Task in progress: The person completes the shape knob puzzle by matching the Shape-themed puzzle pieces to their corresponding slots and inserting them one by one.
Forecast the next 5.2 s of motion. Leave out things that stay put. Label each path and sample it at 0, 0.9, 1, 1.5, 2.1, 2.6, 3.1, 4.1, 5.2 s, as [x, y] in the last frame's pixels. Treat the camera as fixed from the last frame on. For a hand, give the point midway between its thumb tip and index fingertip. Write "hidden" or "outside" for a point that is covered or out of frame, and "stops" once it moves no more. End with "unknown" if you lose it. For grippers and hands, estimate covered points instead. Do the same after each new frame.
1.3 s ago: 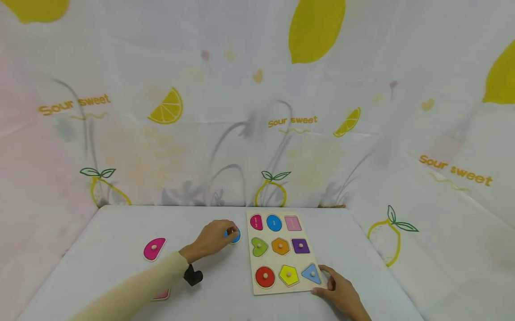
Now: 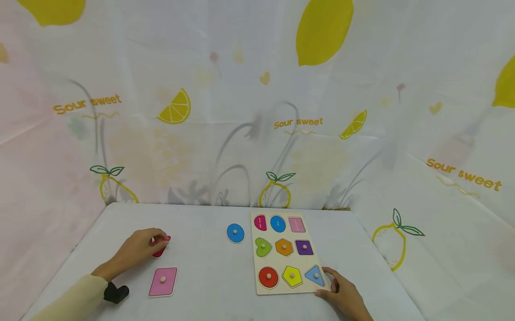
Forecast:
magenta semicircle puzzle piece: [161, 247] [160, 246] [160, 246] [165, 245] [177, 243] [186, 240] [194, 238] [215, 235] [238, 230]
left hand: [162, 243] [155, 246] [155, 246] [160, 246] [171, 245] [180, 243] [188, 240] [210, 237] [234, 231]

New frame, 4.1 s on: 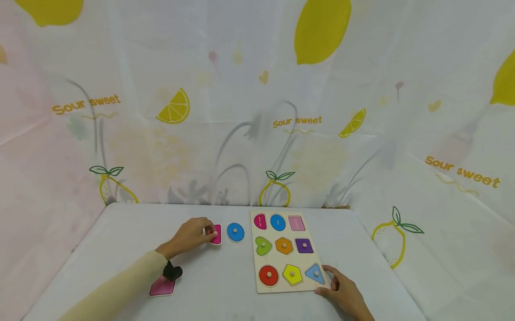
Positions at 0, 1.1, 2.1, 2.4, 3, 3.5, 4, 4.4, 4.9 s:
magenta semicircle puzzle piece: [215, 235] [238, 229] [254, 223] [256, 225] [262, 223] stops
left hand: [211, 236] [234, 231] [249, 224] [251, 226] [258, 224] [256, 221] [257, 222] [248, 222] [229, 232]

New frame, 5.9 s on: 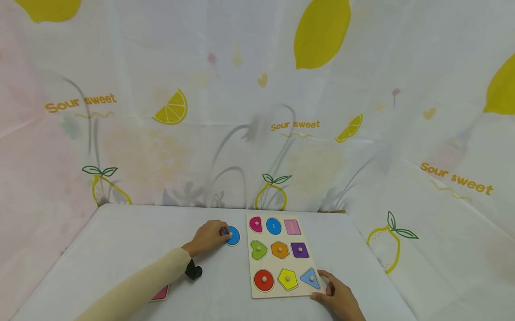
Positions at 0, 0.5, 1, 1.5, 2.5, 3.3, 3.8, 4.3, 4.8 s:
blue oval puzzle piece: [231, 235] [231, 235] [231, 236] [233, 235] [248, 230] [259, 227] [263, 226] [266, 225] [271, 226]
left hand: [226, 237] [226, 237] [225, 236] [228, 236] [243, 232] [254, 229] [258, 227] [261, 226] [265, 226]

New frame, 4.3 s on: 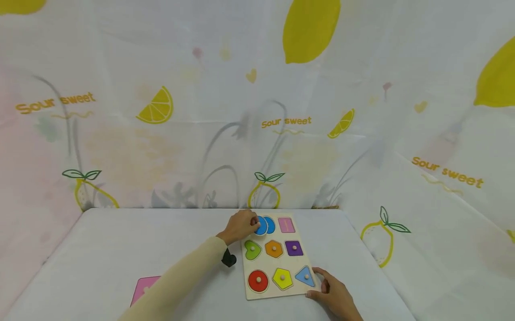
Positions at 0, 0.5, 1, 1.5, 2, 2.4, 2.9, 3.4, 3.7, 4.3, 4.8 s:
left hand: [254, 226] [259, 226] [259, 226] [262, 224] [263, 224] [263, 223] [250, 229] [229, 237] [214, 247] [183, 259] [159, 274]

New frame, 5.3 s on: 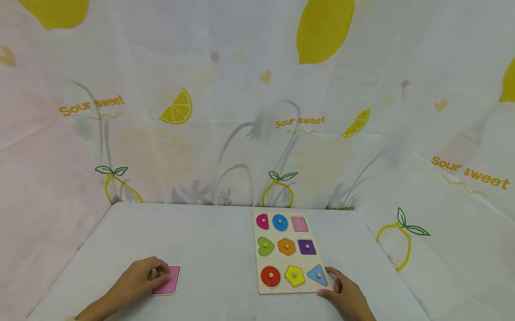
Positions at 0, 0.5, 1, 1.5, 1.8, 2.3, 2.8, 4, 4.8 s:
pink rectangle puzzle piece: [167, 280] [166, 280] [167, 280] [174, 273] [179, 269] [188, 264] [197, 261] [218, 254] [236, 247]
left hand: [165, 276] [162, 280] [163, 280] [170, 273] [175, 267] [184, 263] [193, 261] [215, 254] [232, 247]

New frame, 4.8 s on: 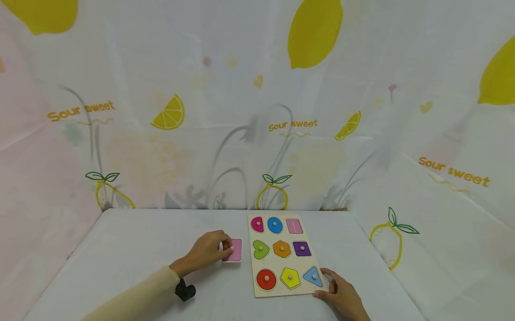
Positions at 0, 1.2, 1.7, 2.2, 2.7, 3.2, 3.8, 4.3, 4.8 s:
pink rectangle puzzle piece: [232, 251] [260, 239] [268, 238] [278, 236] [283, 231] [288, 230] [294, 226] stops
left hand: [228, 251] [256, 240] [265, 239] [274, 236] [277, 231] [283, 231] [287, 226] stops

